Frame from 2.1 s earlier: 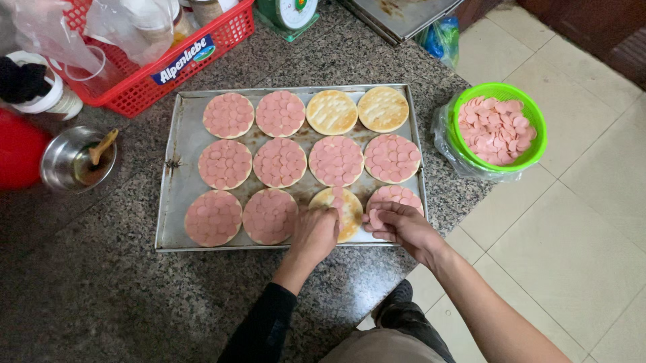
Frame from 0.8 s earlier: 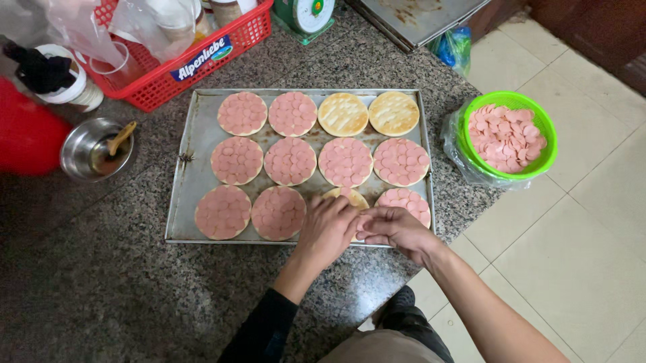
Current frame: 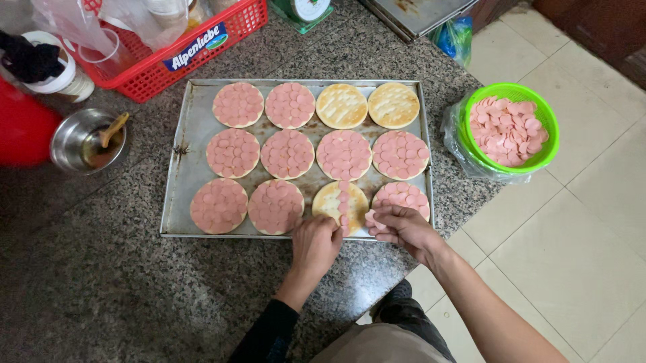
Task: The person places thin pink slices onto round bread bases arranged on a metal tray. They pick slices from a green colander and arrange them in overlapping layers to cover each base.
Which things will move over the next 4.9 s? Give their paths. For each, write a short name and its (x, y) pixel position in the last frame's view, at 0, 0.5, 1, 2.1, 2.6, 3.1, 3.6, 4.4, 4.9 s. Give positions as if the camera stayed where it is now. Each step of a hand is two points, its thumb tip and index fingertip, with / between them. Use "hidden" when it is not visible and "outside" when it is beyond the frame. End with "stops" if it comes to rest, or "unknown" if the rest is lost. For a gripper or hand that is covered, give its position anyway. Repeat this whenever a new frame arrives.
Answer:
handful of pink sausage slices: (376, 221) (355, 206) (374, 183) (346, 188) (357, 188) (351, 188) (342, 193) hidden hidden
left hand: (342, 230)/(333, 232) (348, 202)/(340, 199) (334, 179)/(333, 178) (332, 186)/(334, 177) (323, 186)/(318, 189) (322, 183)/(314, 187) (307, 186)/(300, 193) (316, 196)/(309, 198) (351, 163)/(345, 167)
right hand: (379, 217)/(373, 209) (360, 204)/(354, 199) (380, 175)/(376, 177) (355, 182)/(347, 184) (365, 185)/(359, 184) (361, 184)/(354, 186) (351, 187)/(341, 193) (363, 185)/(353, 190) (467, 168)/(458, 167)

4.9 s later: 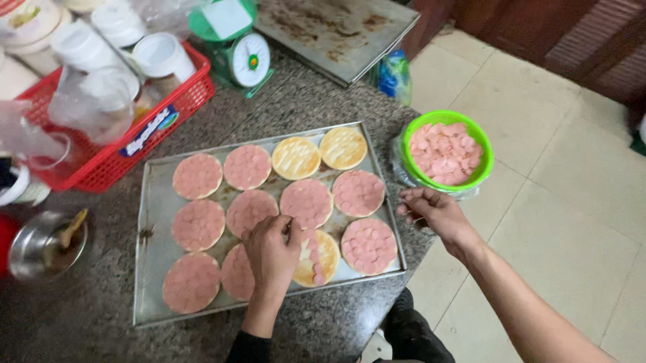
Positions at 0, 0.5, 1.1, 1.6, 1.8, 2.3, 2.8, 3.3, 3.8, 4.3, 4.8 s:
handful of pink sausage slices: hidden hidden hidden (468, 149) (469, 149) (422, 188) (351, 233) (337, 256) (328, 256) (316, 261) (304, 267)
left hand: (297, 223)/(293, 227) (416, 166)/(408, 170) (428, 177)/(420, 175) (436, 175)/(427, 173) (444, 173)/(434, 170) (428, 188)/(438, 172) (352, 234)/(344, 227) (268, 266)/(264, 272) (284, 271)/(278, 276) (279, 272)/(270, 279) (283, 269)/(278, 270)
right hand: (411, 200)/(403, 200) (484, 162)/(477, 150) (466, 180)/(459, 171) (472, 153)/(461, 145) (477, 146)/(465, 144) (426, 185)/(411, 184) (360, 223)/(351, 224) (339, 244)/(336, 247) (332, 255)/(325, 249) (321, 259)/(314, 254) (306, 267)/(301, 259)

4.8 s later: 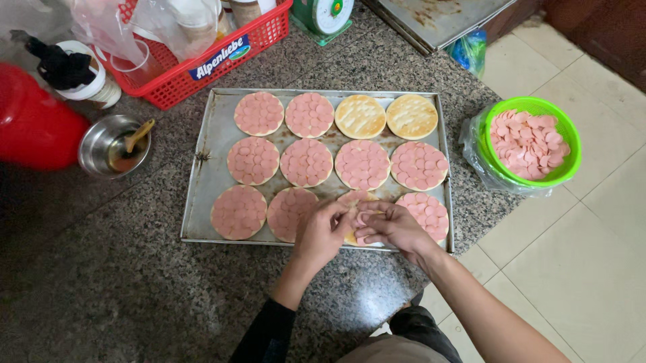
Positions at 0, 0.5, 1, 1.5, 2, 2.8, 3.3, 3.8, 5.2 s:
handful of pink sausage slices: (363, 219) (376, 220) (370, 219) (375, 220) (378, 227) hidden hidden hidden hidden
left hand: (353, 213)/(346, 213) (345, 230)/(344, 226) (357, 222)/(353, 220) (345, 223)/(345, 218) (352, 229)/(344, 229) (369, 193)/(367, 191) (421, 169)/(419, 166) (429, 169)/(425, 171) (528, 160)/(521, 157)
right hand: (367, 218)/(361, 211) (386, 210)/(377, 211) (377, 219)/(370, 218) (387, 214)/(378, 209) (385, 219)/(381, 220) (385, 203)/(381, 206) (490, 175)/(475, 182) (496, 182)/(481, 189) (547, 162)/(545, 152)

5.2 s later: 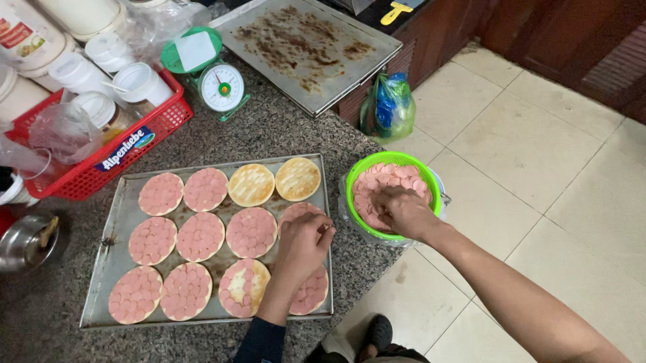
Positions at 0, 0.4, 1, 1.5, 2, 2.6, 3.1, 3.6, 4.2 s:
handful of pink sausage slices: hidden hidden (382, 192) (283, 239) (233, 263) (229, 269) (248, 263) (252, 268) (226, 280)
left hand: (333, 229)/(329, 225) (332, 236)/(328, 231) (307, 237)/(304, 229) (268, 243)/(266, 234) (214, 261)/(213, 258) (192, 276)/(192, 269) (185, 277)/(182, 278) (207, 278)/(208, 276) (193, 284)/(193, 278)
right hand: (383, 218)/(380, 208) (376, 209)/(372, 198) (385, 193)/(378, 194) (290, 241)/(282, 239) (242, 267)/(238, 264) (235, 259)/(228, 264) (253, 255)/(250, 257) (256, 262)/(252, 262) (232, 277)/(228, 272)

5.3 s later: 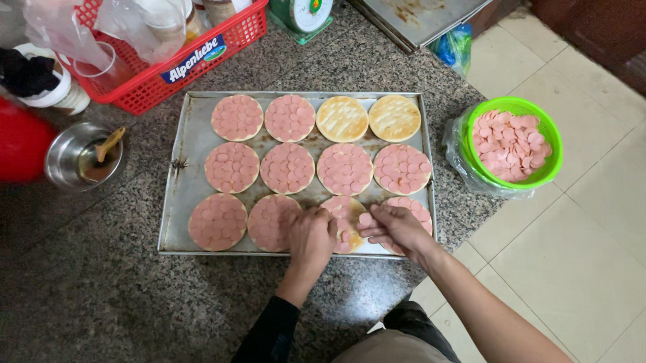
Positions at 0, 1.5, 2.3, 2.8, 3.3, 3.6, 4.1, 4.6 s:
handful of pink sausage slices: hidden hidden hidden (530, 151) (491, 165) (432, 184) (379, 202) (367, 212)
left hand: (334, 217)/(327, 221) (345, 208)/(337, 213) (488, 167)/(482, 164) (498, 170)/(489, 166) (508, 162)/(509, 146) (446, 180)/(436, 179) (318, 211)/(311, 214) (322, 216)/(313, 220)
right hand: (374, 206)/(366, 218) (430, 193)/(418, 196) (511, 170)/(509, 145) (527, 152)/(521, 145) (503, 166)/(485, 159) (445, 184)/(429, 178) (384, 200)/(378, 199) (375, 210)/(368, 210)

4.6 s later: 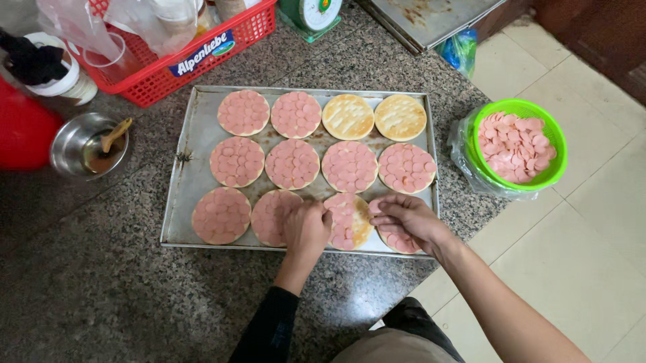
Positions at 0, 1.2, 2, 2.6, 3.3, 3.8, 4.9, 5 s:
handful of pink sausage slices: hidden hidden hidden hidden hidden (530, 168) (496, 169) (482, 178)
left hand: (331, 211)/(322, 214) (335, 220)/(326, 224) (428, 167)/(424, 164) (507, 166)/(499, 162) (512, 171)/(503, 166) (512, 173)/(504, 168) (514, 151)/(503, 140) (495, 161)/(484, 157)
right hand: (384, 206)/(377, 206) (382, 205)/(373, 206) (552, 168)/(539, 163) (525, 172)/(518, 153) (532, 174)/(523, 150) (532, 178)/(527, 165) (504, 164)/(487, 163) (481, 172)/(468, 176)

